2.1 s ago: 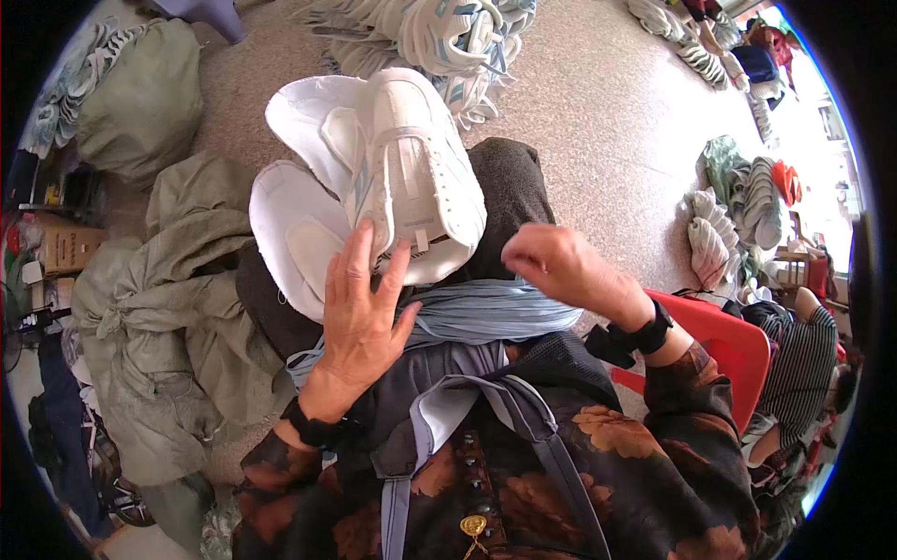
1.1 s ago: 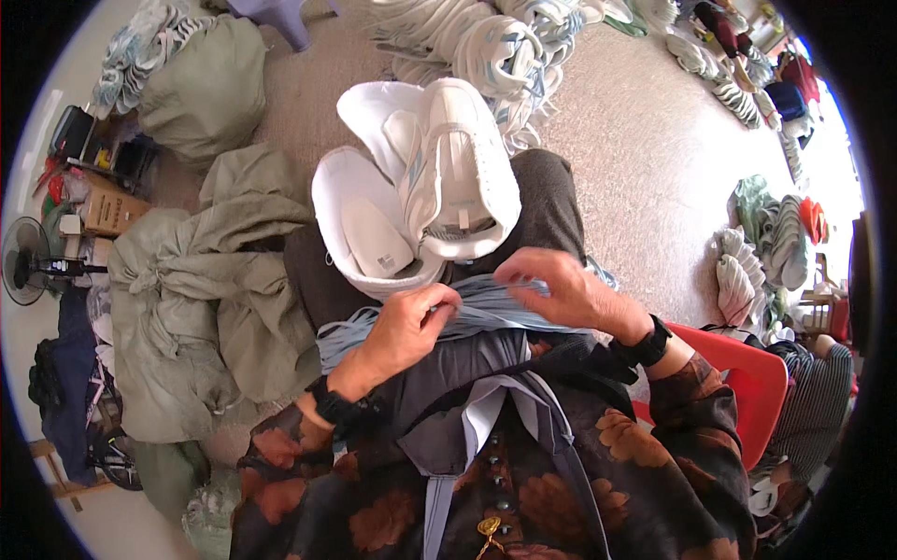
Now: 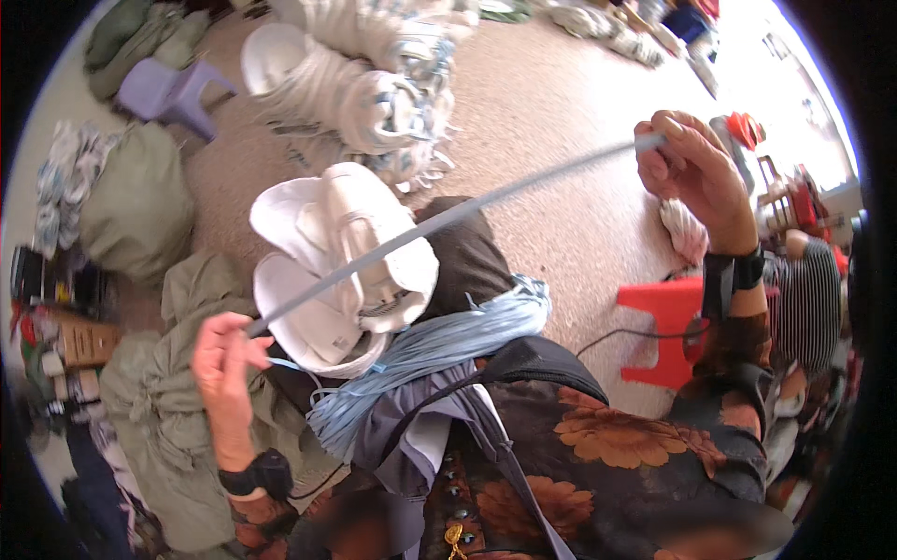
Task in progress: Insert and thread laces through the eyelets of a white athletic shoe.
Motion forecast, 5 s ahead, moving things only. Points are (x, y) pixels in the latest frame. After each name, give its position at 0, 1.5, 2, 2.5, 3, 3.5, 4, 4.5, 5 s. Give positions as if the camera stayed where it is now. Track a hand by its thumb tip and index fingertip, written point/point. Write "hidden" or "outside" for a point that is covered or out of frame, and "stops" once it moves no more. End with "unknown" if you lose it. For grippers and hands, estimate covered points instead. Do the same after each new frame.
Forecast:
light blue shoelace: (442, 220) (477, 293) (477, 276) (477, 283) (478, 285) (333, 259) (449, 202) (437, 263) (446, 220)
left hand: (237, 336)/(243, 325) (421, 275)/(406, 251) (428, 262)/(414, 242) (440, 274)/(425, 248) (420, 267)/(420, 259) (256, 298)/(282, 311) (464, 300)/(480, 292) (456, 216)/(469, 225) (413, 327)/(420, 337)
right hand: (661, 121)/(675, 167) (428, 248)/(427, 253) (426, 229)/(427, 228) (420, 241)/(432, 235) (431, 262)/(449, 254) (422, 247)/(426, 234) (500, 175)/(470, 162) (442, 299)/(428, 316) (515, 203)/(507, 213)

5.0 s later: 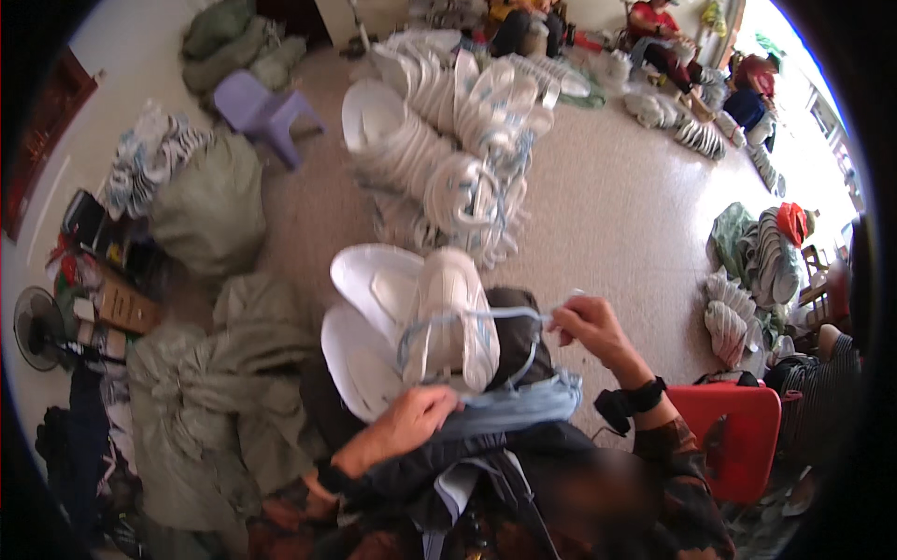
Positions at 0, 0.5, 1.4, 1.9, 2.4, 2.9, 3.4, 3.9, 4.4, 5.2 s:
light blue shoelace: (502, 314) (526, 345) (478, 318) (476, 316) (443, 322) (443, 335) (440, 340) stops
left hand: (455, 401)/(458, 410) (438, 399)/(444, 411) (454, 357)/(453, 358) (446, 353)/(445, 349) (422, 311)/(415, 296) (444, 324)/(446, 306) stops
right hand: (564, 307)/(556, 315) (593, 309)/(590, 304) (476, 356)/(465, 346) (467, 353)/(460, 345) (466, 338)/(464, 336) (467, 327)/(466, 330) (472, 333)/(473, 331) (469, 337)/(471, 340) stops

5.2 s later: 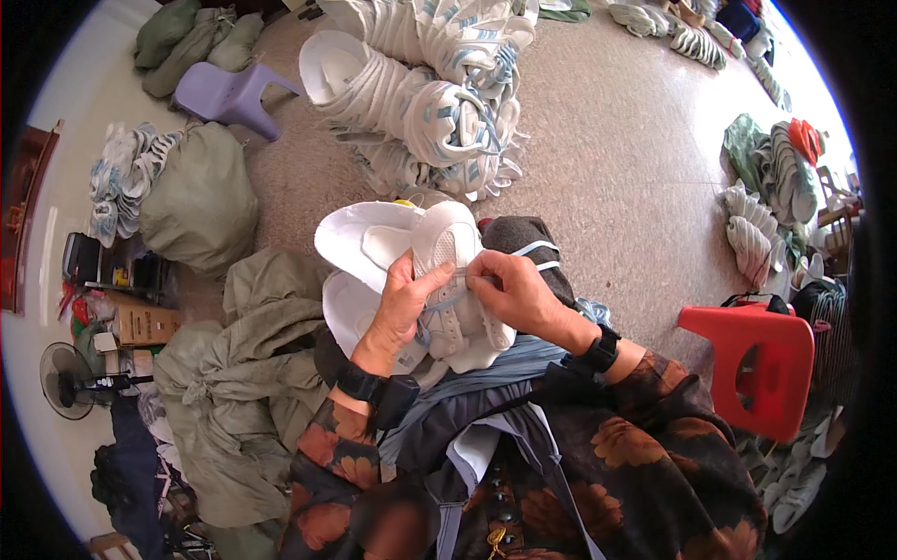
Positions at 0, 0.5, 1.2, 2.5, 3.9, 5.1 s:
light blue shoelace: (451, 293) (537, 257) (414, 262) (512, 238) (511, 254) (506, 260)
left hand: (449, 263)/(451, 242) (448, 249)/(452, 238) (427, 290)/(431, 275) (398, 272)/(408, 267) (445, 257)/(442, 254) (442, 284)/(431, 253)
right hand: (475, 282)/(479, 281) (460, 283)/(457, 276) (425, 265)/(430, 258) (658, 142)/(641, 139) (487, 324)/(506, 299) (472, 335)/(463, 323)

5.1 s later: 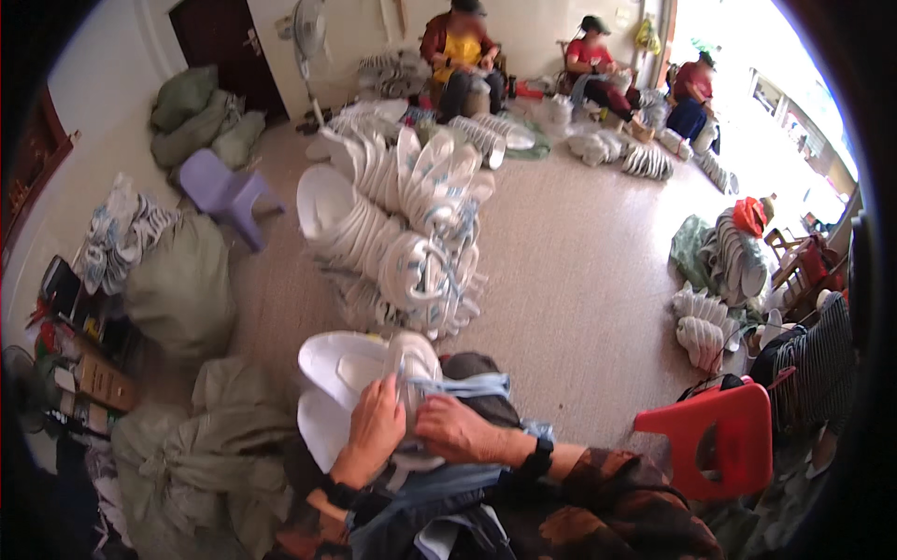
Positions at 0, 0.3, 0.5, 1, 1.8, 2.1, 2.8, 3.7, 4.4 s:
light blue shoelace: (460, 385) (462, 378) (461, 382) (482, 379) (439, 394) (446, 383) (419, 392) (408, 394) (443, 385)
left hand: (404, 404)/(395, 377) (399, 384)/(400, 378) (391, 386)/(395, 378) (394, 388)/(394, 383) (408, 391)/(401, 387) (419, 420)/(410, 414) (360, 453)/(364, 443) (352, 454)/(351, 442) (446, 415)/(392, 379)
right hand: (429, 447)/(421, 437) (434, 438)/(424, 427) (427, 437)/(420, 431) (408, 397)/(412, 393) (473, 484)/(481, 500) (519, 391)/(512, 403) (389, 434)/(365, 425) (376, 452)/(368, 447) (425, 461)/(404, 465)

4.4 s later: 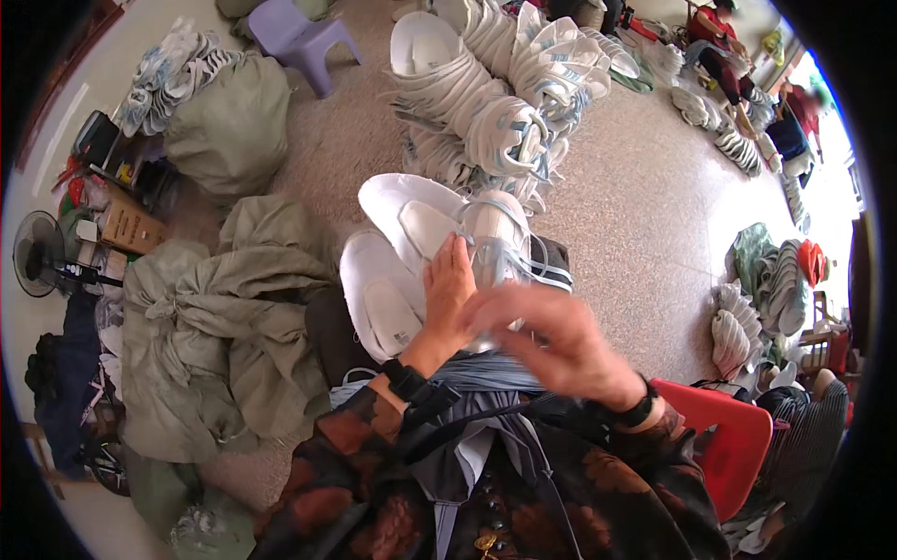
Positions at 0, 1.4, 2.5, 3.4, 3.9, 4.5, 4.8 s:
white athletic shoe upper with blue stripes: (493, 259) (484, 256) (485, 278) (484, 266) (468, 261) (484, 262) (485, 276)
light blue shoelace: (513, 260) (516, 266) (471, 363) (538, 290) (489, 252) (504, 280) (503, 347)
left hand: (504, 294)/(460, 238) (527, 313)/(523, 307) (448, 517)/(455, 532) (520, 333)/(507, 330) (527, 326)/(529, 315) (529, 330)/(524, 330) (514, 455)/(517, 482)
right hand: (499, 336)/(479, 333) (536, 227)/(538, 224) (499, 234)/(497, 203) (621, 245)/(603, 220) (488, 243)/(483, 235) (499, 215)/(510, 192) (499, 212)/(506, 197)

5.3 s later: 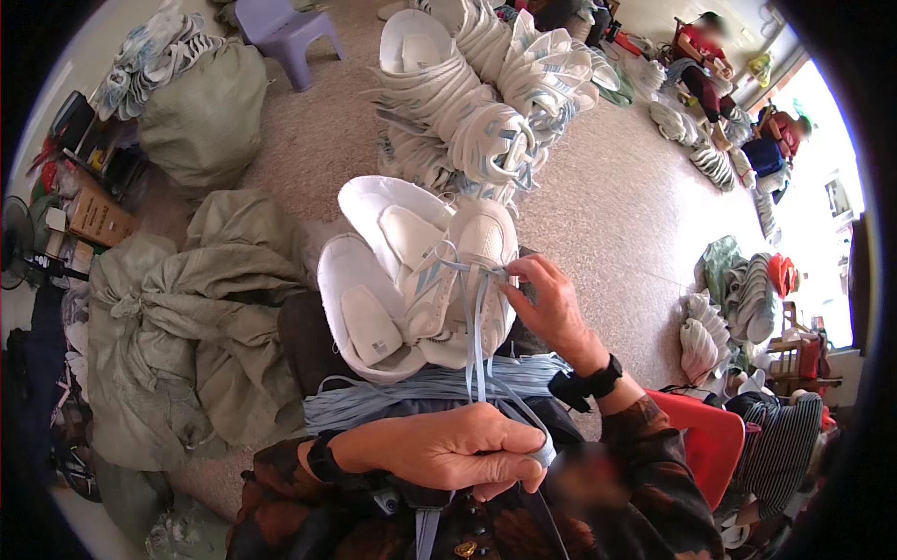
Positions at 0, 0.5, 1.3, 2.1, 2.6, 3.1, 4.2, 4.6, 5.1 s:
light blue shoelace: (479, 350) (475, 333) (476, 307) (510, 301) (469, 328) (468, 357) (468, 319) (460, 315) (461, 314)
left hand: (536, 474)/(523, 488) (535, 452)/(524, 468) (508, 372)/(490, 367) (488, 314)/(482, 334) (437, 355)/(442, 381) (428, 395)/(425, 421) (511, 388)/(501, 385) (495, 373)/(486, 377) (474, 364)/(469, 378)
right hand: (511, 284)/(513, 271) (504, 266)/(502, 258) (524, 377)/(506, 344) (528, 229)/(529, 218) (499, 217)/(508, 224) (502, 222)/(510, 231) (499, 310)/(499, 292) (463, 262)/(468, 256) (470, 259)/(473, 255)

